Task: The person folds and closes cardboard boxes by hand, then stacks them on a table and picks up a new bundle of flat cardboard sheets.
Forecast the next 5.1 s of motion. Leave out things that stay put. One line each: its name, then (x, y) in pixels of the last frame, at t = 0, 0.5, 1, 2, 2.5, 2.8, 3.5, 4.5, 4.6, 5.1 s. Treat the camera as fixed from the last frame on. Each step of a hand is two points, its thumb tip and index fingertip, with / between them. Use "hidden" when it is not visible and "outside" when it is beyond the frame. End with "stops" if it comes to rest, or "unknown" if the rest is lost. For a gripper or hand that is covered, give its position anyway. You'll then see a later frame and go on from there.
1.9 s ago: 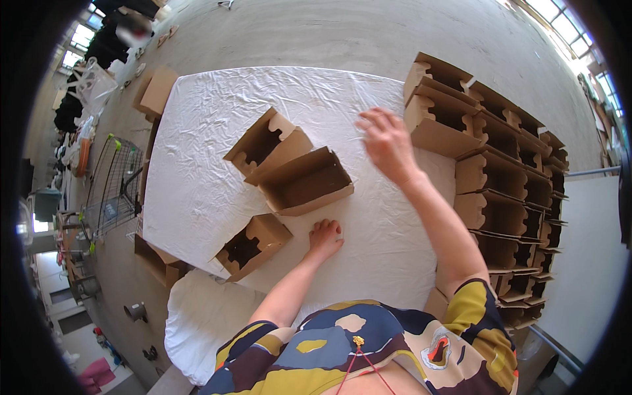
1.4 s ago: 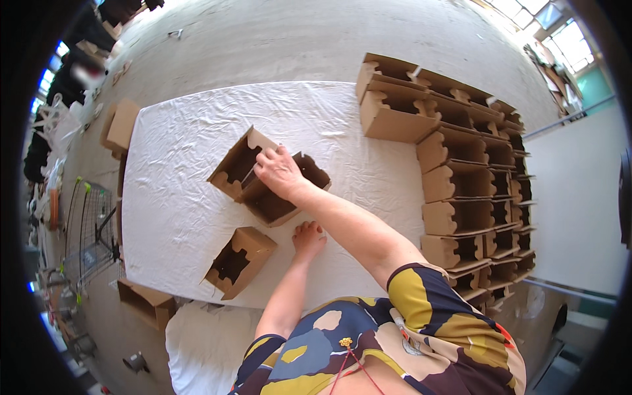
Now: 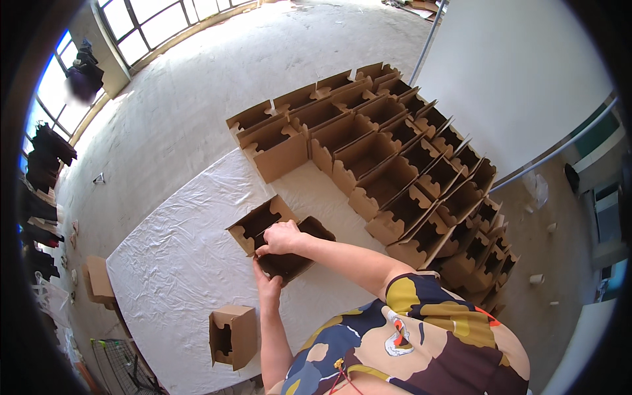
open cardboard box with notched flaps: (261, 224) (264, 227) (267, 211) (286, 169) (287, 161) stops
wide open cardboard box: (294, 253) (303, 283) (307, 269) (312, 252) (313, 195) (312, 194) (309, 187) stops
open cardboard box with notched flaps: (233, 337) (233, 337) (233, 337) (233, 337) (233, 337) (233, 337) (233, 337) (315, 260) (326, 243) (330, 226)
left hand: (279, 278)/(256, 253) (281, 295)/(269, 275) (285, 288)/(266, 268) (294, 280)/(271, 266) (292, 216)/(271, 203) (292, 214)/(270, 202) (246, 309)/(221, 308) (313, 280)/(307, 276) (324, 261)/(318, 257) (320, 248)/(298, 239)
right hand: (258, 256)/(272, 245) (278, 246)/(278, 247) (299, 222)/(300, 224) (310, 168)/(299, 162) (383, 191)/(377, 186) (355, 227)/(347, 219) (355, 229)/(349, 225) (350, 284)/(344, 275) (359, 277)/(354, 268) (391, 289)/(386, 284)

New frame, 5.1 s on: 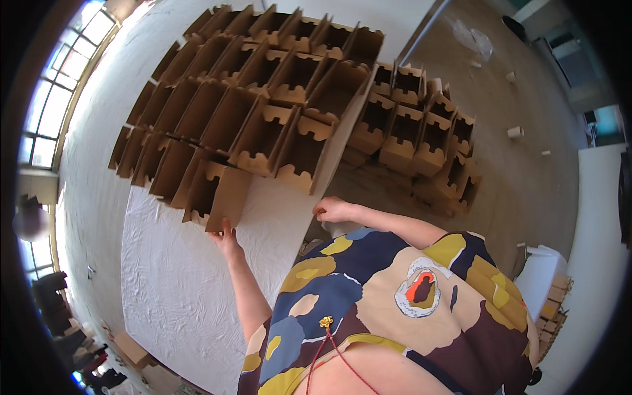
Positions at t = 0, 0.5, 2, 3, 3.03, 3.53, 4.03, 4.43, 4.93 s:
tied bundle of flat cardboard sheets: hidden hidden (359, 332) (359, 332) (359, 332) (359, 332) (358, 330) (362, 345) (339, 365)
left hand: (223, 218)/(207, 220) (220, 216)/(212, 220) (343, 287)/(342, 286) (378, 325)/(378, 325) (377, 325)/(378, 325) (372, 322)/(377, 323) (372, 327)/(374, 326) (370, 330)/(373, 329) (349, 365)/(354, 364)
right hand: (318, 219)/(314, 213) (336, 208)/(331, 200) (299, 240)/(296, 238) (345, 258)/(340, 256) (348, 258)/(344, 257) (358, 252)/(352, 249) (356, 260)/(350, 257) (346, 277)/(342, 274) (308, 322)/(320, 311)

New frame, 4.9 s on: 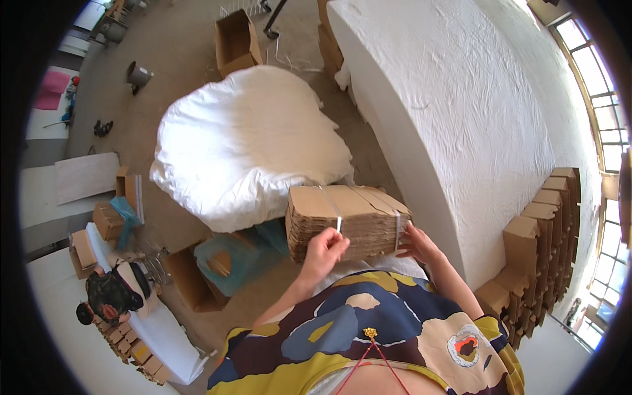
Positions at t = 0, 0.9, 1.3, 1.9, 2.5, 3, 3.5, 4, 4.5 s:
tied bundle of flat cardboard sheets: (348, 221) (474, 70) (441, 38) (420, 47) (406, 55) (419, 47) (411, 40) (398, 27) (398, 27)
left hand: (346, 239)/(340, 244) (437, 114)/(423, 116) (388, 38)/(388, 36) (370, 13)/(372, 16) (345, 35)/(347, 31) (364, 24)/(372, 22) (386, 6)/outside (413, 7)/(422, 9) (436, 27)/(440, 29)
right hand: (409, 220)/(395, 228) (501, 131)/(479, 114) (448, 94)/(451, 91) (455, 100)/(464, 93) (448, 96)/(453, 90) (453, 95)/(458, 90) (422, 92)/(426, 87) (438, 49)/(440, 50) (447, 45)/(448, 46)

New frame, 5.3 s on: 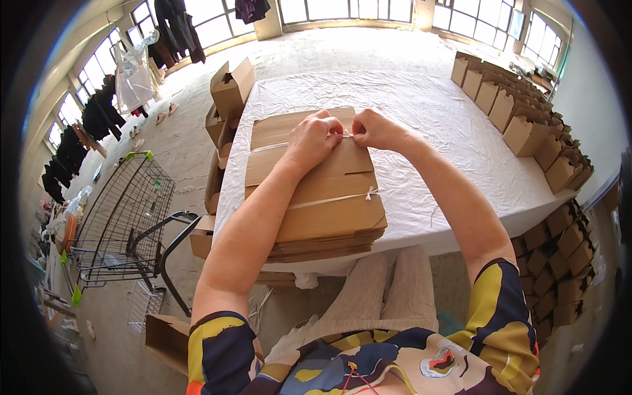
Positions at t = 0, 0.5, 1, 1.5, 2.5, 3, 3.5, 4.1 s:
right hand: (356, 137)/(356, 137) (357, 132)/(358, 127) (357, 130)/(361, 124) (364, 134)/(364, 129) (366, 133)/(369, 133) (363, 132)/(368, 133) (357, 134)/(358, 135) (357, 128)/(362, 128)

